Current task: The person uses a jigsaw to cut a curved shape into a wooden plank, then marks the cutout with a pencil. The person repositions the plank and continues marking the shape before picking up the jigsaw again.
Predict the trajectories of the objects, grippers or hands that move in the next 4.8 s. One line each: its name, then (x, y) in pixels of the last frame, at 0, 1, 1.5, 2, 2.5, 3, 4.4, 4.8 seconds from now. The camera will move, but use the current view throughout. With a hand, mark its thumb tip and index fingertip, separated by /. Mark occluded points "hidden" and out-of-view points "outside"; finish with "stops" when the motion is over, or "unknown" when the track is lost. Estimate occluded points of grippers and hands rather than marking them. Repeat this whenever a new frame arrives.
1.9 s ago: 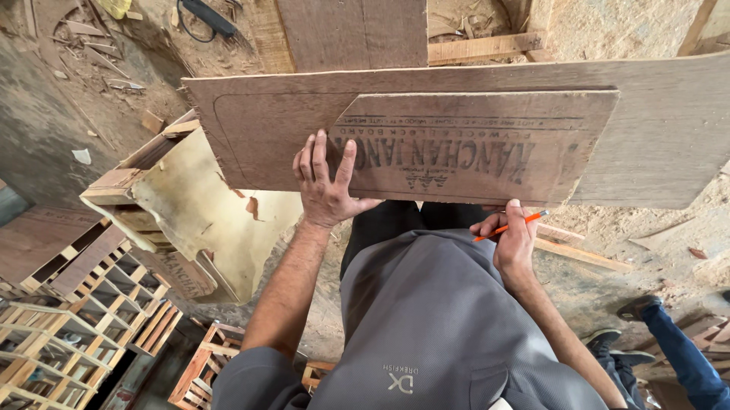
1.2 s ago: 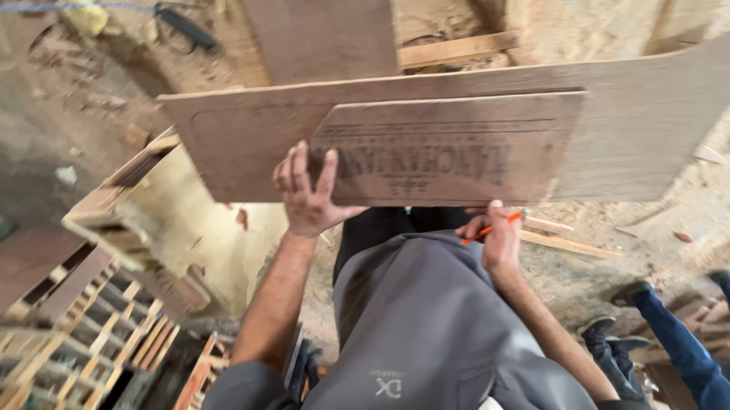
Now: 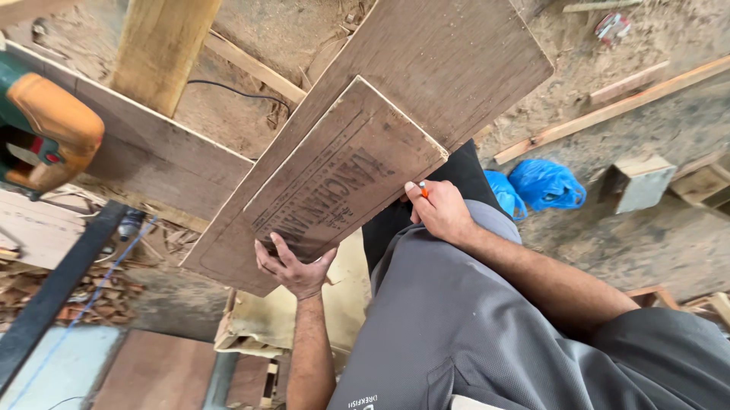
orange pencil: (425, 191) (420, 191) (421, 191) (419, 191) (416, 192) (416, 191) (414, 187) (473, 192)
left hand: (338, 244)/(273, 234) (335, 245)/(271, 234) (335, 244)/(271, 234) (335, 245)/(270, 234) (332, 245)/(268, 234) (333, 245)/(269, 234) (362, 179)/(330, 154) (372, 168)/(347, 140)
right hand: (409, 185)/(414, 209) (405, 186)/(413, 211) (407, 185)/(414, 210) (404, 186)/(408, 208) (403, 187)/(410, 210) (403, 186)/(412, 209) (402, 180)/(412, 203) (459, 174)/(463, 189)

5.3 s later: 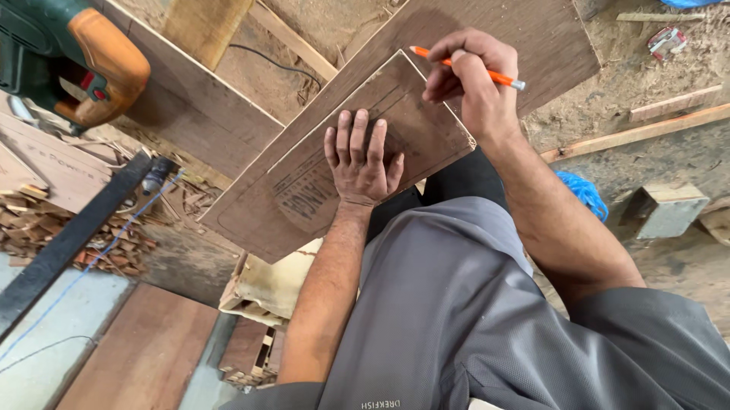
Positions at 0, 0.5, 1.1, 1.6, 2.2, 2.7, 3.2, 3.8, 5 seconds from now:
orange pencil: (468, 66) (463, 61) (487, 90) (509, 128) (519, 150) (521, 186) (563, 153) (481, 95) (352, 87)
long printed plywood template with curved end: (371, 142) (371, 141) (371, 140) (369, 139) (371, 139) (371, 139) (371, 133) (331, 161) (370, 114)
short printed plywood template: hidden hidden hidden hidden hidden hidden hidden (281, 365) (308, 327)
left hand: (400, 150)/(380, 120) (402, 149)/(383, 119) (401, 148)/(382, 118) (399, 149)/(379, 119) (396, 148)/(377, 119) (398, 147)/(378, 116) (428, 121)/(402, 92) (370, 157)/(310, 165) (324, 308)/(330, 337)
right hand: (464, 57)/(434, 59) (460, 52)/(430, 57) (481, 84)/(454, 90) (504, 121)/(478, 124) (514, 145)/(490, 145) (515, 175)/(499, 179) (546, 144)/(535, 141) (459, 100)/(452, 88) (355, 89)/(340, 87)

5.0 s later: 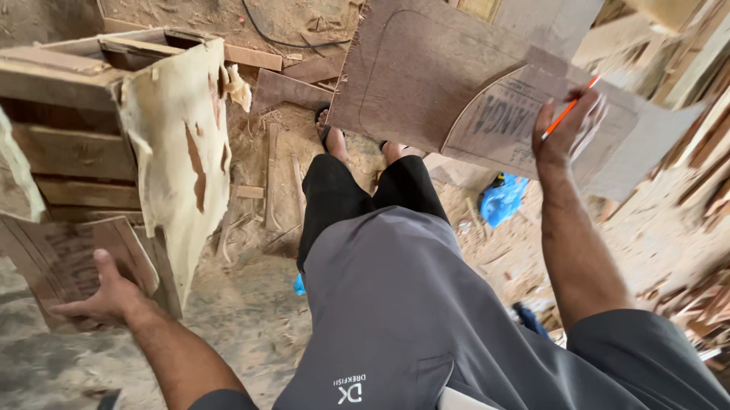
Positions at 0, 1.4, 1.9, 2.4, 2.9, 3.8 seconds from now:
orange pencil: (570, 107) hidden (533, 104) (518, 109) (533, 108) (592, 94)
long printed plywood template with curved end: (538, 128) hidden (534, 128) (525, 136) (534, 131) (555, 102)
short printed plywood template: (78, 268) (50, 297) (385, 93) (421, 89) (417, 84) (450, 72)
left hand: (96, 256)/(40, 317) (13, 342)/outside (315, 68)/(291, 30) (379, 53)/(352, 10) (414, 68)/(385, 5) (517, 117)/(485, 51)

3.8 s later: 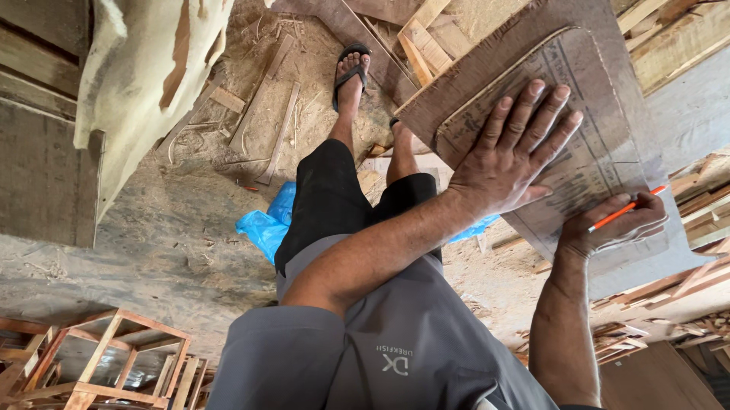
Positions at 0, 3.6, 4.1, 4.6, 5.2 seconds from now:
orange pencil: (626, 208) hidden hidden hidden (580, 185)
long printed plywood template with curved end: (587, 194) hidden hidden hidden (584, 218)
short printed plywood template: (519, 114) hidden hidden (478, 104) (480, 98)

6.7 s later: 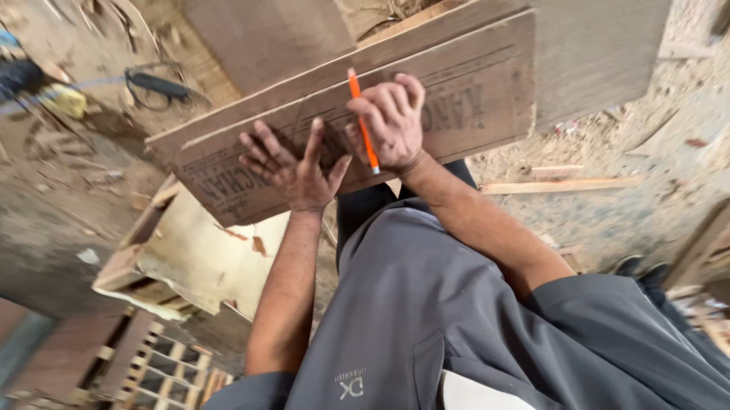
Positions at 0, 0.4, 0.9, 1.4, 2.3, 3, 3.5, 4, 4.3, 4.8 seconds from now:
orange pencil: (364, 121) (362, 134) (342, 138) (353, 134) (376, 123) (376, 121) (386, 106) (382, 121) (395, 109) (413, 87)
long printed plywood template with curved end: (416, 105) (435, 105) (402, 111) (409, 114) (394, 122) (376, 127) (379, 114) (375, 130) (385, 114) (385, 97)
short printed plywood template: (251, 169) (289, 166) (278, 162) (271, 177) (213, 209) (213, 200) (196, 314) (188, 344) (183, 364) (183, 364)
left hand: (350, 156)/(316, 119) (335, 161)/(297, 122) (309, 161)/(272, 127) (324, 158)/(288, 126) (281, 138)/(208, 152) (227, 152)/(191, 168) (190, 330)/(193, 312) unknown
right hand: (348, 123)/(352, 102) (349, 143)/(350, 117) (333, 146)/(335, 128) (345, 148)/(345, 129) (360, 136)/(360, 116) (360, 132)/(363, 113) (370, 121)/(378, 99) (368, 128)/(370, 114) (378, 111)/(383, 99) (399, 93)/(404, 72)

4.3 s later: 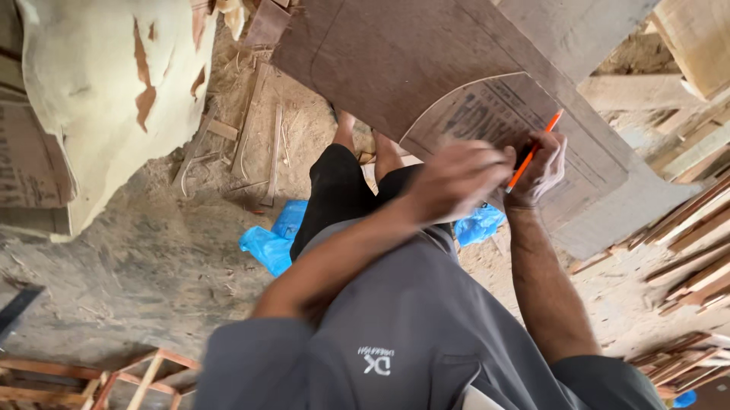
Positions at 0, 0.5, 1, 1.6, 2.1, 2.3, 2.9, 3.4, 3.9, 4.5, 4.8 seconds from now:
orange pencil: (534, 151) (557, 152) (476, 91) (447, 106) (428, 116) (426, 117) (444, 99) (499, 65) (560, 182) (591, 225) (581, 249)
long printed plywood template with curved end: (519, 146) (515, 135) (508, 146) (535, 166) (540, 156) (529, 154) (526, 144) (520, 144) (491, 143) (514, 167) (514, 167)
left hand: (489, 181)/(497, 160) (528, 145)/(532, 128) (545, 122)/(555, 111) (579, 122)/(582, 95) (569, 118)/(577, 100) (557, 113)/(569, 95) (551, 123)/(565, 105) (544, 130)/(564, 111) (503, 140)/(511, 122) (297, 181)/(291, 176) (294, 212)/(294, 210)
right hand: (516, 139)/(534, 137) (548, 145)/(554, 136) (455, 95)/(445, 109) unknown

